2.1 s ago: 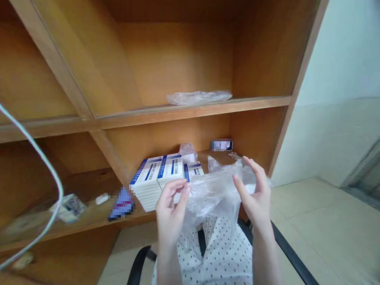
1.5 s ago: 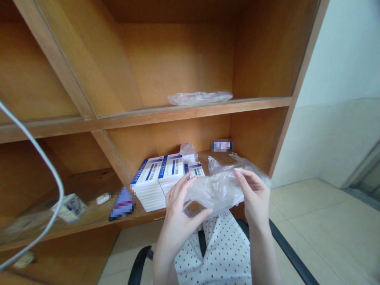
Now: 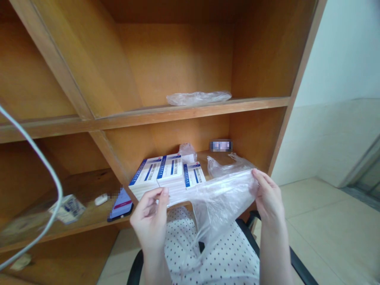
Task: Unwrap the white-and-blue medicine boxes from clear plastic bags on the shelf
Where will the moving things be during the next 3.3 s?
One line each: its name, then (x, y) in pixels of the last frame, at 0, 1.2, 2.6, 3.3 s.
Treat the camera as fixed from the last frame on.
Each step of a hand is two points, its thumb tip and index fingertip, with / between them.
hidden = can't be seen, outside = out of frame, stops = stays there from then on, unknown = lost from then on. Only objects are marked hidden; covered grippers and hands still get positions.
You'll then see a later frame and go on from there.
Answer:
clear plastic bag: (218, 203) (242, 176) (239, 184) (237, 182)
left hand: (167, 192)/(164, 192) (233, 195)/(230, 180) (241, 183)/(226, 170) (239, 200)/(231, 173)
right hand: (254, 172)/(253, 172) (270, 188)/(269, 185) (235, 168)/(238, 163) (234, 167)/(237, 162)

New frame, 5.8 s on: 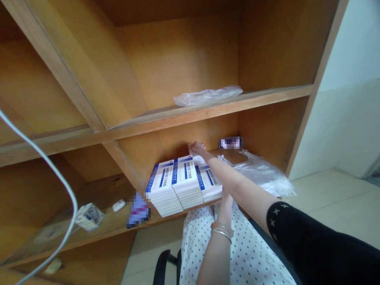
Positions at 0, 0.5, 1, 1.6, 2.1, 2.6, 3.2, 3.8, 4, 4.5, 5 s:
clear plastic bag: (197, 154) (201, 142) (224, 155) (250, 175) (233, 179) (231, 180) (218, 179) (224, 181) (224, 178) (208, 181) (184, 186)
bundle of white-and-blue medicine boxes: (199, 159) (204, 149) (226, 167) (236, 172) (225, 177) (222, 178) (209, 176) (213, 179) (217, 177) (236, 174) (233, 185)
right hand: (188, 144)/(191, 143) (196, 123)/(194, 124) (224, 119)/(223, 126) (287, 164)/(280, 174) (246, 185)/(237, 178) (243, 186)/(232, 179) (259, 171)/(244, 176) (239, 207)/(226, 179) (231, 193)/(224, 180) (248, 176)/(240, 172) (248, 184)/(240, 182)

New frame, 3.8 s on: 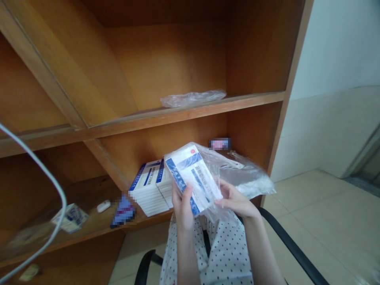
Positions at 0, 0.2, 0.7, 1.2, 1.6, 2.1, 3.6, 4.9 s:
clear plastic bag: (202, 180) (203, 178) (188, 180) (164, 185) (124, 190) (132, 183) (142, 171) (183, 173)
bundle of white-and-blue medicine boxes: (194, 179) (198, 177) (218, 174) (215, 185) (211, 176) (197, 169) (193, 166) hidden
left hand: (189, 182)/(179, 169) (190, 181)/(185, 170) (167, 185)/(167, 183) (139, 198)/(133, 194) (122, 219)/(87, 220) (130, 212)/(106, 207) (166, 187)/(128, 190) (194, 203)/(151, 179)
right hand: (215, 205)/(206, 179) (209, 192)/(205, 180) (229, 176)/(223, 173) (228, 184)/(223, 182) (224, 176)/(218, 174) (207, 159)/(202, 166) (191, 177)/(203, 159) (214, 188)/(211, 175)

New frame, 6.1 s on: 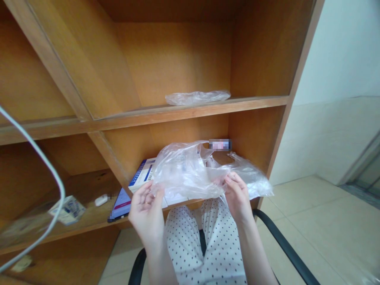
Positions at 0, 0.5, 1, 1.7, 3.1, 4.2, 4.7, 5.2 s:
clear plastic bag: (184, 171) (189, 173) (193, 171) (192, 177) (206, 203) (225, 198) (227, 191) (236, 159)
left hand: (164, 188)/(152, 183) (151, 188)/(146, 185) (163, 186)/(158, 181) (164, 194)/(158, 189) (194, 239)/(182, 181) (196, 199)/(190, 208) (200, 188)/(190, 193) (220, 186)/(216, 184)
right hand: (226, 178)/(224, 184) (244, 173)/(243, 180) (244, 173)/(241, 178) (237, 172)/(233, 180) (230, 173)/(222, 169) (254, 167)/(246, 161) (265, 166)/(262, 149) (259, 206)/(246, 190)

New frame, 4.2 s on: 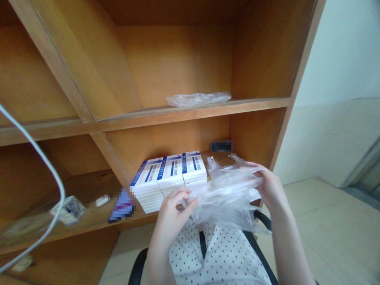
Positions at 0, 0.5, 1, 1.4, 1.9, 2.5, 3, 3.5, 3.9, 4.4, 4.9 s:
clear plastic bag: (226, 199) (227, 193) (236, 161) (244, 168) (241, 177) (240, 180) (240, 182) (238, 185) stops
left hand: (196, 201)/(190, 210) (200, 189)/(191, 195) (221, 188)/(216, 186) (238, 194)/(234, 190) (245, 194)/(243, 196) (238, 201)/(237, 205) (229, 176)/(219, 172) (219, 179)/(215, 172) (234, 169)/(230, 164) (235, 176)/(221, 167) (246, 189)/(238, 171)
right hand: (255, 169)/(247, 163) (266, 168)/(263, 151) (259, 208)/(247, 192) (258, 186)/(256, 186) (268, 185)/(269, 195) (268, 188)/(271, 197) (250, 164)/(250, 160) (240, 171)/(244, 167) (234, 167)/(230, 159) stops

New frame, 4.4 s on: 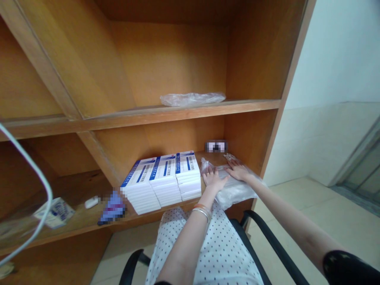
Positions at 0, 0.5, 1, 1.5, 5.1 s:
left hand: (229, 176)/(216, 167) (239, 189)/(232, 171) (235, 201)/(229, 173) (227, 201)/(226, 176) (174, 193)/(189, 206)
right hand: (226, 168)/(229, 161) (227, 169)/(227, 160) (230, 187)/(225, 169) (243, 192)/(233, 172) (161, 228)/(177, 235)

